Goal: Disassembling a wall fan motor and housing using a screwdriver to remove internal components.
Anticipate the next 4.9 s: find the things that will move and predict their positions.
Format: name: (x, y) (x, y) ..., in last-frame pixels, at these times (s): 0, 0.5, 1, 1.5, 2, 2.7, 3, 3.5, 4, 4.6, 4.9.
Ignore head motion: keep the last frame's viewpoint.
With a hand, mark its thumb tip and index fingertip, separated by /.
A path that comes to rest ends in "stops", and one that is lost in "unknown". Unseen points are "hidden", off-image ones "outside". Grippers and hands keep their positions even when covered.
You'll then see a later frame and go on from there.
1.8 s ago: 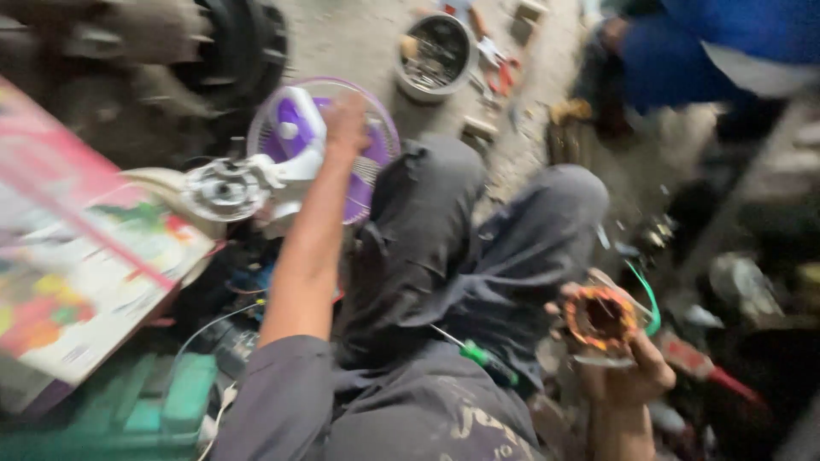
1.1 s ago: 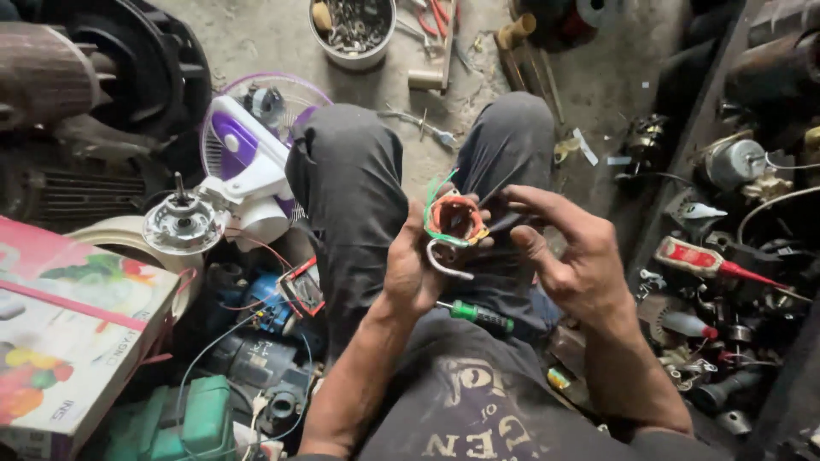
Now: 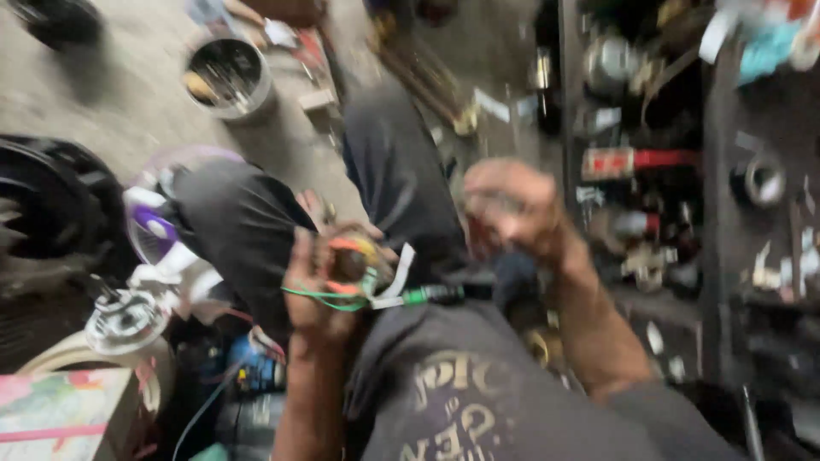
copper-wound motor stator with green leads: (350, 266) (338, 237) (338, 211) (348, 200) (353, 204) (351, 205) stops
red-handled scissors: hidden (475, 227) (469, 240) (460, 195) (403, 207) (410, 205) (398, 199) (402, 202) (399, 201) (397, 190) (400, 192)
white sleeved wire piece: (401, 275) (388, 231) (377, 202) (378, 187) (382, 186) (383, 192) (380, 200) (378, 200) (380, 202) stops
left hand: (296, 231)/(354, 226) (292, 222)/(328, 195) (286, 213)/(312, 187) (299, 210)/(319, 184) (313, 211)/(330, 185) (313, 211)/(328, 186) (309, 213)/(327, 186) (308, 210)/(326, 184) (310, 211)/(328, 185) (307, 207)/(329, 183) (305, 206)/(328, 181)
right hand: (477, 210)/(468, 188) (477, 220)/(486, 218) (468, 245)/(479, 235) (443, 204)/(455, 201) (394, 233)/(421, 220) (405, 227)/(428, 228) (402, 224)/(421, 205) (405, 228)/(432, 209) (403, 223)/(422, 213) (418, 213)/(427, 190) (417, 212)/(431, 193)

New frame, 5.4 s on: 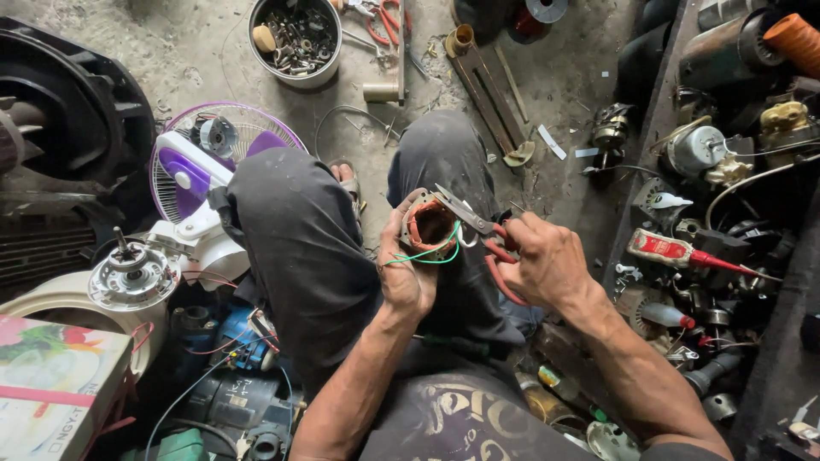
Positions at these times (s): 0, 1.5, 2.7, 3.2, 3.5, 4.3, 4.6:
copper-wound motor stator with green leads: (430, 225) (431, 249) (429, 250) (429, 251) (428, 245) (416, 239) (423, 242)
white sleeved wire piece: (468, 239) (449, 293) (438, 290) (430, 289) (433, 279) (440, 271) (434, 290)
left hand: (391, 214)/(418, 193) (387, 216)/(437, 214) (394, 210)/(434, 214) (410, 212)/(443, 225) (404, 215)/(434, 219) (379, 222)/(416, 215) (360, 201)/(428, 211)
right hand: (494, 256)/(514, 247) (465, 240)/(462, 247) (440, 282)/(436, 264) (443, 291)/(435, 248) (443, 271)/(452, 250) (456, 257)/(461, 257) (482, 258)/(474, 221)

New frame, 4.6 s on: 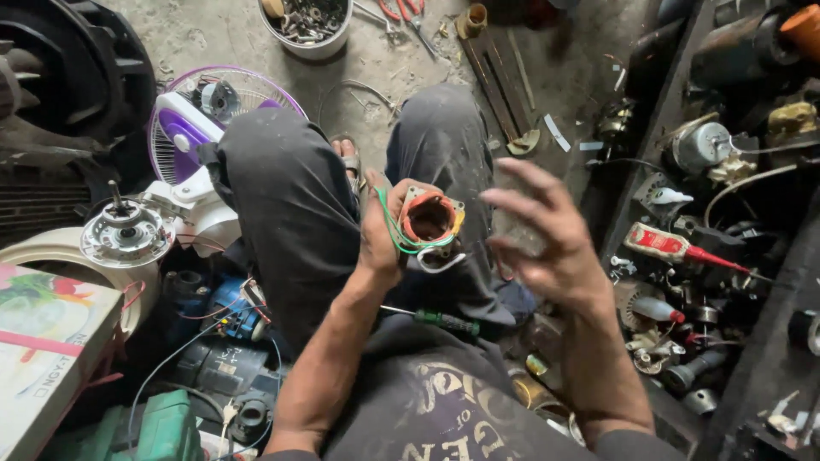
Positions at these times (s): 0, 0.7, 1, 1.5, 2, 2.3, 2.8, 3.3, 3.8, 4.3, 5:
copper-wound motor stator with green leads: (428, 219) (458, 181) (463, 180) (461, 185) (462, 181) (462, 182) (459, 185) (463, 183) (458, 183) stops
white sleeved wire piece: (436, 268) (437, 214) (447, 220) (446, 225) (461, 232) (461, 234) (456, 240) (459, 238) (456, 236) (449, 247) (460, 242)
left hand: (367, 173)/(434, 189) (445, 217)/(438, 207) (450, 220)/(450, 218) (449, 223)/(449, 207) (469, 239)/(473, 219) (469, 239)/(472, 223) (443, 210)/(417, 171) (453, 224)/(459, 197) (448, 213)/(441, 189) (437, 215)/(431, 201) (456, 209)/(458, 197)
right hand: (487, 235)/(483, 196) (465, 207)/(463, 192) (466, 207)/(471, 185) (487, 209)/(501, 184) (489, 213)/(493, 192) (495, 210)/(496, 192) (478, 216)/(491, 194) (482, 221)/(485, 204) (484, 211)/(487, 197) (485, 210)/(488, 197) (490, 203)/(493, 187)

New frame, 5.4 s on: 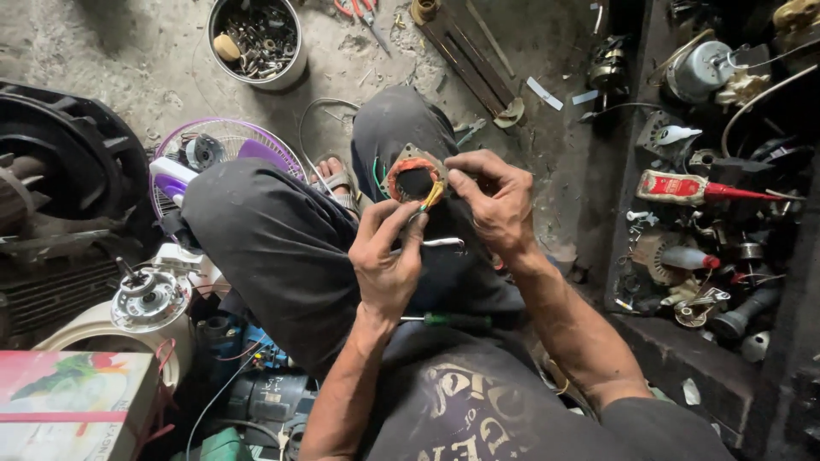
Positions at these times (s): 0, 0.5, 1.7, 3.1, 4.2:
white sleeved wire piece: (439, 242) (442, 234) (440, 234) (419, 232) (422, 250)
left hand: (424, 214)/(420, 204) (428, 214)/(423, 206) (428, 216)/(413, 206) (415, 237)/(414, 231) (405, 237)/(404, 224)
right hand: (450, 174)/(446, 165) (450, 191)/(450, 178) (435, 204)/(438, 181) (408, 198)/(419, 197) (506, 232)/(514, 228)

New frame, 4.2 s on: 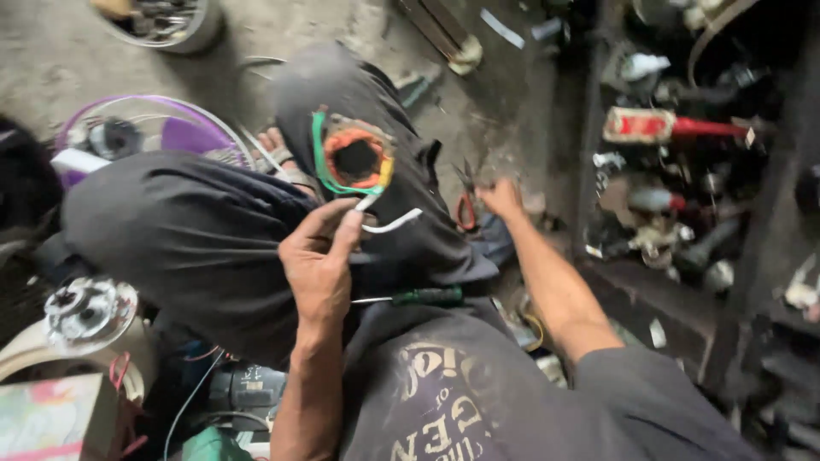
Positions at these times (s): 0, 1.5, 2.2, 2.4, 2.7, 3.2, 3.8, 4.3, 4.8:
copper-wound motor stator with green leads: (355, 158) (344, 158) (347, 155) (347, 156) (349, 157) (354, 137) (354, 137) (354, 137) (365, 142)
red-handled scissors: (468, 200) (427, 221) (434, 220) (433, 222) (434, 222) (477, 143) (473, 174) (470, 198) (470, 198)
white sleeved wire piece: (378, 227) (359, 235) (364, 232) (364, 234) (364, 235) (141, 306) hidden hidden hidden
left hand: (358, 215)/(355, 200) (339, 209)/(345, 187) (349, 208)/(355, 195) (348, 208)/(353, 195) (347, 210)/(353, 197) (90, 301)/(69, 292) (149, 185)/(133, 176) (91, 205)/(74, 198) (376, 180)/(368, 167)
right hand: (477, 192)/(485, 187) (429, 244)/(442, 242) (418, 245)/(436, 242) (415, 247)/(431, 246) (417, 245)/(433, 243) (465, 169)/(479, 158) (463, 136)/(466, 123) (403, 155)/(393, 139) (392, 158)/(379, 150)

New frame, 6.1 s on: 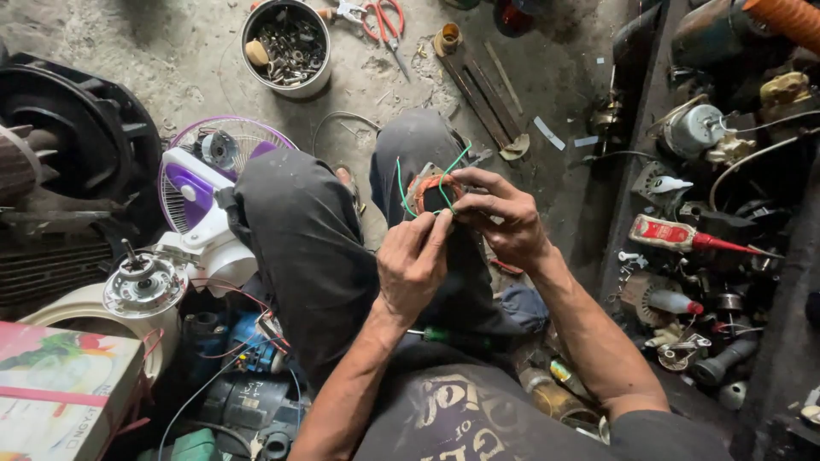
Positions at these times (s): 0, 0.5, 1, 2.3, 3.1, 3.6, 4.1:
left hand: (450, 222)/(451, 211) (443, 219)/(449, 209) (413, 225)/(428, 204) (453, 221)/(444, 218) (446, 223)/(449, 225) stops
right hand: (451, 217)/(449, 209) (451, 219)/(447, 212) (456, 216)/(452, 207) (459, 214)/(461, 203) (462, 219)/(464, 222) (465, 214)/(462, 215) (472, 221)/(468, 219)

